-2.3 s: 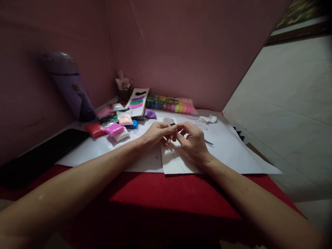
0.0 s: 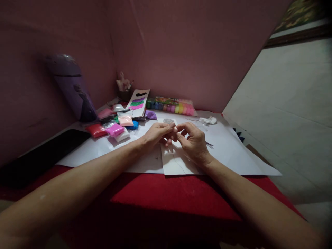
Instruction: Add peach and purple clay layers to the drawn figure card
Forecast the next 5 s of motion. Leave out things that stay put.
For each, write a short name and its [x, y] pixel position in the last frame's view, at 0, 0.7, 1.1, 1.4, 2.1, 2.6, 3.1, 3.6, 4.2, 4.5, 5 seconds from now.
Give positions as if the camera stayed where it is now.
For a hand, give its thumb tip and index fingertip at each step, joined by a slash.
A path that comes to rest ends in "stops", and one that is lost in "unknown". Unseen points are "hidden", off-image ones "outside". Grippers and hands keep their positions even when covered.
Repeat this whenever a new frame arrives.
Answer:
small piece of peach clay: [175, 129] [179, 125] [178, 129] [181, 125] [169, 121] [168, 125] [166, 127] [167, 127] [167, 128] [167, 129] [167, 131]
left hand: [179, 124]/[176, 134] [176, 122]/[173, 130] [164, 131]/[166, 128] [164, 135]/[166, 133] [163, 135]/[166, 136] [158, 128]/[162, 128] stops
right hand: [175, 132]/[175, 132] [178, 126]/[177, 128] [177, 130]/[178, 128] [180, 122]/[180, 129] [169, 119]/[170, 124] [168, 126]/[167, 127] [167, 127]/[165, 130] [172, 126]/[165, 125] [170, 128]/[163, 129] [170, 131]/[164, 132] [170, 132]/[165, 133]

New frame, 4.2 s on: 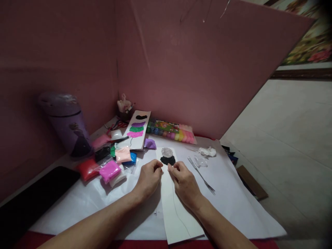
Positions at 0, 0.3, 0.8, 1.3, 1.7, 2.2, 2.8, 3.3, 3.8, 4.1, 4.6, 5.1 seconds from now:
metal fork: [201, 176] [201, 176] [201, 176] [201, 176] [193, 164] [190, 160] [147, 153] [158, 156] [156, 154] [156, 153] [151, 150] [157, 154]
left hand: [160, 169]/[164, 168] [160, 169]/[163, 168] [160, 170]/[164, 169] [160, 169]/[163, 169] [160, 169]/[163, 168] [162, 163]/[165, 164] [160, 155]/[156, 157] [167, 160]/[165, 165] [164, 161]/[164, 163] [162, 161]/[164, 160] [159, 157]/[161, 155] [165, 160]/[166, 162]
right hand: [172, 170]/[165, 168] [173, 171]/[166, 170] [173, 172]/[167, 171] [181, 167]/[173, 159] [199, 169]/[197, 169] [190, 157]/[192, 160] [180, 161]/[176, 170] [178, 163]/[175, 173] stops

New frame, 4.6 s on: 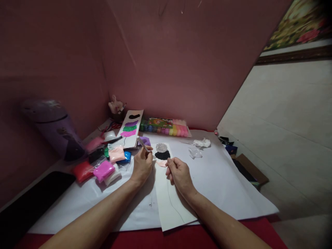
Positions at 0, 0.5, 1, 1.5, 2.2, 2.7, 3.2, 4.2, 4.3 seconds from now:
metal fork: [146, 148] [152, 151] [150, 149] [150, 151] [151, 150] [146, 148] [151, 150] [149, 148] [149, 148]
left hand: [151, 153]/[153, 151] [158, 155]/[159, 157] [155, 154]/[157, 154] [156, 153]/[158, 154] [156, 154]/[159, 157] [152, 153]/[155, 155] [157, 154]/[158, 157] [154, 155]/[157, 155] [154, 155]/[156, 154]

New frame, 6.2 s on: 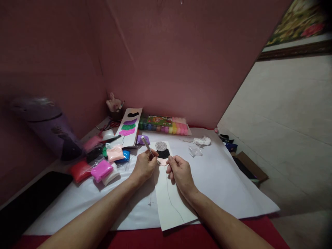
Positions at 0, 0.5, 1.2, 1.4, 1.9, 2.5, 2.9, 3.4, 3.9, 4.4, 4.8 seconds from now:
metal fork: [150, 150] [146, 148] [187, 151] [184, 148] [178, 148] [177, 148] [179, 146] [186, 146] [188, 145] [189, 144] [191, 145]
left hand: [156, 157]/[158, 156] [150, 156]/[153, 154] [167, 173]/[168, 178] [168, 180]/[169, 189] [167, 180]/[168, 188] [168, 179]/[168, 188] [168, 179]/[167, 188] [166, 179]/[167, 188] [171, 186]/[164, 188] [173, 188]/[165, 187] [174, 187]/[165, 188]
right hand: [169, 156]/[168, 165] [169, 155]/[168, 165] [173, 154]/[172, 159] [172, 153]/[172, 156] [169, 154]/[168, 156] [170, 155]/[167, 157] [172, 154]/[170, 155] [176, 150]/[176, 151] unknown

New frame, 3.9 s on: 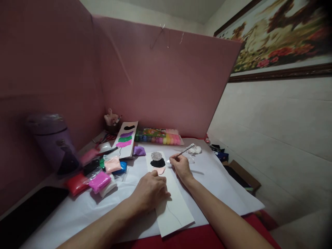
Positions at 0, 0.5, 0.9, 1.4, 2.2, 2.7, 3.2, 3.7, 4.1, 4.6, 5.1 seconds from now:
metal fork: [181, 153] [182, 152] [184, 153] [180, 149] [177, 155] [174, 156] [174, 158] [173, 158] [174, 158] [175, 157] [178, 156]
left hand: [168, 193]/[162, 196] [170, 195]/[163, 195] [171, 195]/[163, 196] [171, 194]/[165, 194] stops

